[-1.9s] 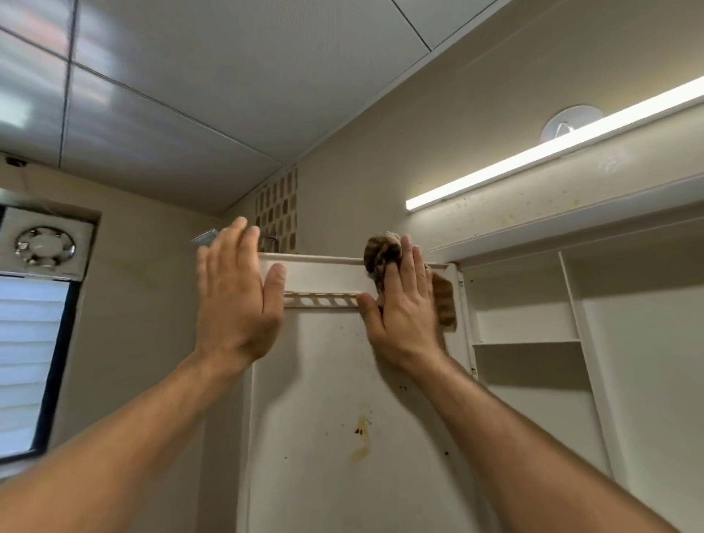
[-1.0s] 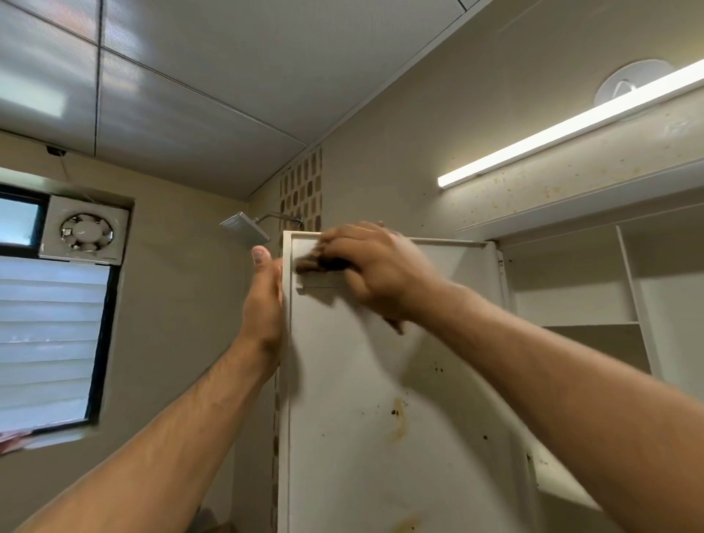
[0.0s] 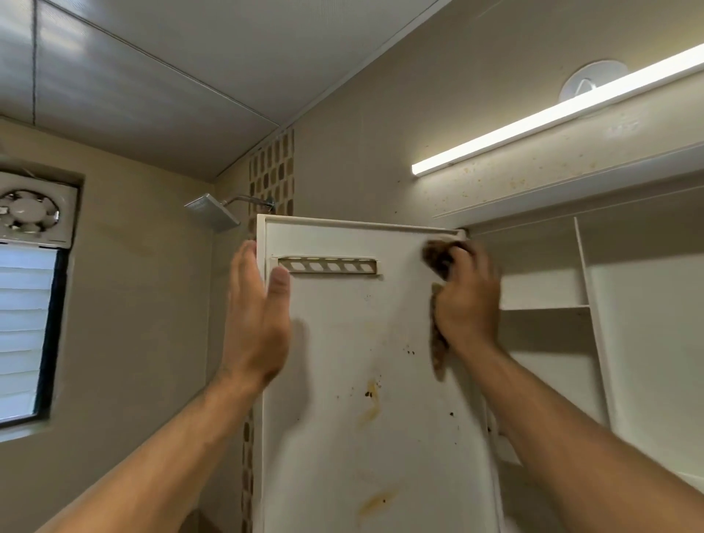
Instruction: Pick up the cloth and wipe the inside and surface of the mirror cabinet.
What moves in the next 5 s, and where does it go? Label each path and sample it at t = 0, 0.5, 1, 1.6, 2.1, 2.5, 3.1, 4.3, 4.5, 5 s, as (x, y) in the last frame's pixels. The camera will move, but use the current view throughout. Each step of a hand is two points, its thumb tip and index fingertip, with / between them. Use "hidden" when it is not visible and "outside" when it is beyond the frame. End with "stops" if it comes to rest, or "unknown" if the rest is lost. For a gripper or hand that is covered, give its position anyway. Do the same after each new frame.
brown checked cloth: (440, 269) (391, 298) (349, 305) (339, 276) (271, 252) (451, 352) (421, 445) outside outside (444, 459)
white mirrored cabinet door: (368, 396) (373, 399) (378, 404) (370, 413) (351, 417) (360, 399) (364, 374) (367, 365) (363, 363) (363, 386)
left hand: (278, 267)/(254, 239) (371, 393)/(363, 327) (365, 384)/(345, 314) (326, 384)/(309, 308) (293, 370)/(273, 294) (316, 443)/(311, 365) (377, 521)/(377, 438) outside/(368, 466) outside/(383, 468) (275, 416)/(239, 357)
right hand: (450, 262)/(443, 245) (372, 355)/(387, 304) (295, 397)/(300, 335) (320, 327)/(333, 279) (276, 306)/(300, 274) (426, 390)/(445, 358) (371, 516)/(400, 448) outside outside (424, 478)/(450, 450)

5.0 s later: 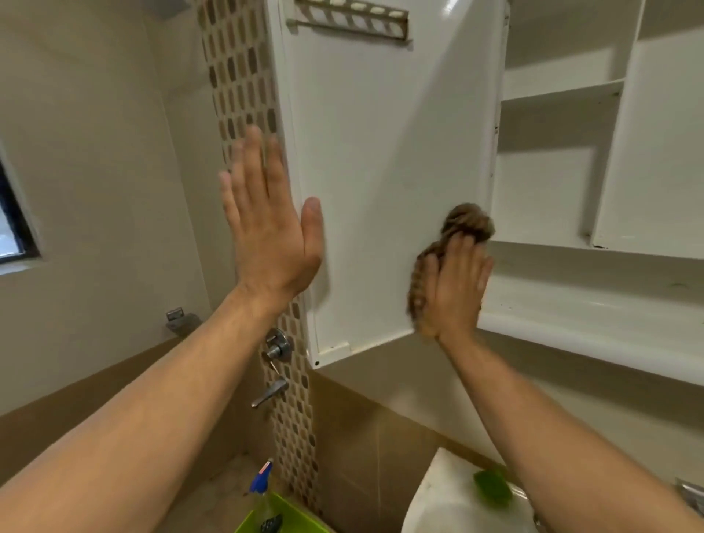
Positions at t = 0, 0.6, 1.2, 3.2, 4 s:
brown checked cloth: (449, 242) (366, 336) (423, 347) (679, 352) (513, 369)
white mirrored cabinet door: (396, 165) (395, 168) (391, 172) (590, 150) (502, 150)
left hand: (309, 196)/(264, 137) (304, 178)/(292, 166) (307, 202)/(289, 178) (419, 337)/(423, 295) (418, 290)/(428, 259)
right hand: (433, 254)/(452, 237) (371, 362)/(355, 328) (423, 364)/(432, 326) (665, 385)/outside (527, 345)/(552, 316)

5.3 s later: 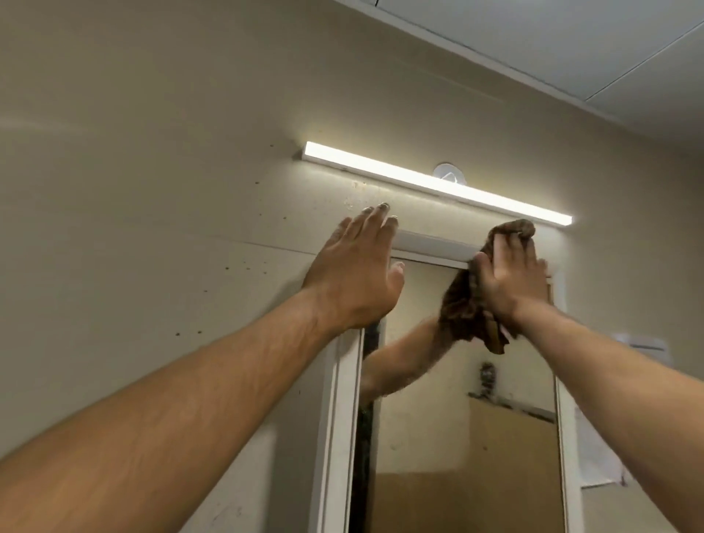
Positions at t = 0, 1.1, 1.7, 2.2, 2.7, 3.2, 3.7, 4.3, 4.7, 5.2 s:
brown checked cloth: (493, 280) (540, 436) (595, 521) outside (535, 302) (451, 242) (477, 297) (420, 309) (449, 412) (501, 345)
left hand: (399, 264)/(392, 213) (430, 258)/(387, 215) (460, 390)/(440, 318) (399, 429)/(377, 363) (345, 374)/(331, 311) (329, 362)/(314, 300) (364, 360)/(345, 293) (380, 364)/(357, 300) (396, 379)/(372, 321) (383, 398)/(358, 338)
right hand: (482, 252)/(502, 235) (550, 381)/(553, 391) (557, 468)/(589, 498) outside (489, 277)/(512, 255) (415, 247)/(423, 213) (448, 318)/(461, 289) (359, 330)/(352, 281) (384, 460)/(389, 390) (493, 335)/(532, 325)

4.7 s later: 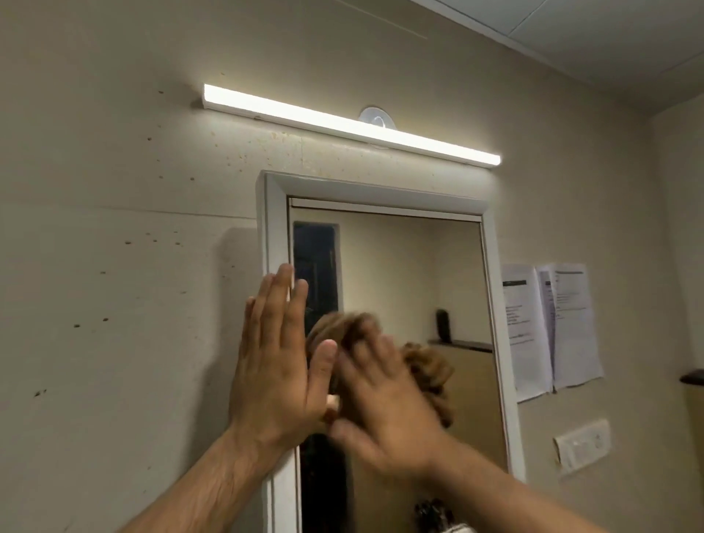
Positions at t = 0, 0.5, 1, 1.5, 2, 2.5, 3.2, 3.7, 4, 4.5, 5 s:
brown checked cloth: (391, 357) (439, 286) (341, 502) (283, 479) (313, 500) (373, 406) (268, 313) (400, 321) (337, 524) outside (450, 504)
left hand: (329, 333)/(300, 278) (316, 354)/(285, 297) (255, 367)/(240, 315) (224, 382)/(213, 338) (282, 458)/(261, 393) (292, 410)/(268, 349) (220, 326)/(230, 305) (230, 345)/(212, 313) (294, 360)/(285, 324) (395, 466)/(377, 400) (405, 483)/(392, 418)
right hand: (330, 415)/(330, 346) (430, 277)/(467, 263) (345, 515)/(309, 476) (253, 529)/(250, 471) outside/(269, 474) (337, 427)/(340, 431) (301, 334)/(295, 281) (335, 355)/(347, 302) (359, 464)/(343, 422) (349, 527)/(342, 472) (414, 497)/(427, 498)

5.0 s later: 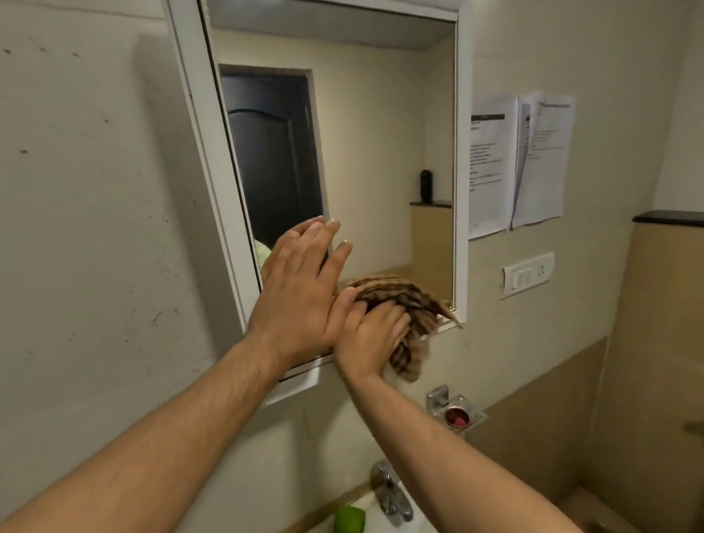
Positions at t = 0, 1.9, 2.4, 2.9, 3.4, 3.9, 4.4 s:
brown checked cloth: (398, 308) hidden hidden (427, 437) (309, 304) (285, 312) (252, 274)
left hand: (353, 286)/(344, 240) (327, 473)/(330, 448) unknown

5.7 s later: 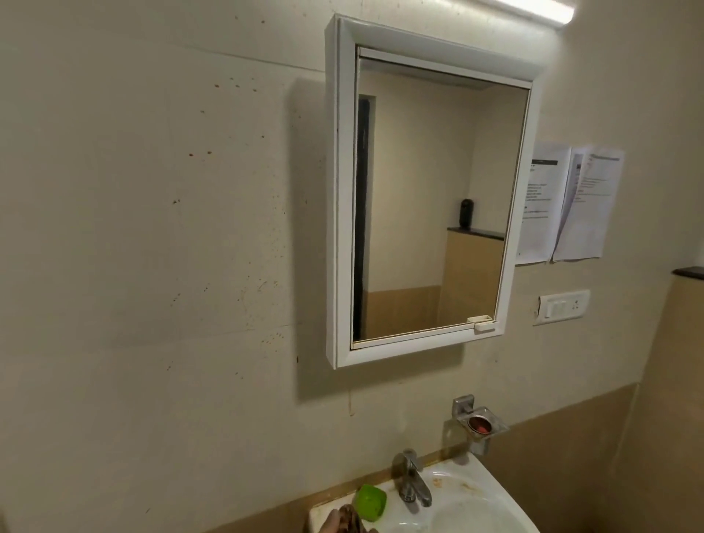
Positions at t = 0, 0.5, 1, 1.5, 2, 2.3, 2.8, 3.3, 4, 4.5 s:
brown checked cloth: hidden hidden hidden (336, 269) (333, 151) (330, 184) (367, 25) (461, 40) (537, 85) (535, 97)

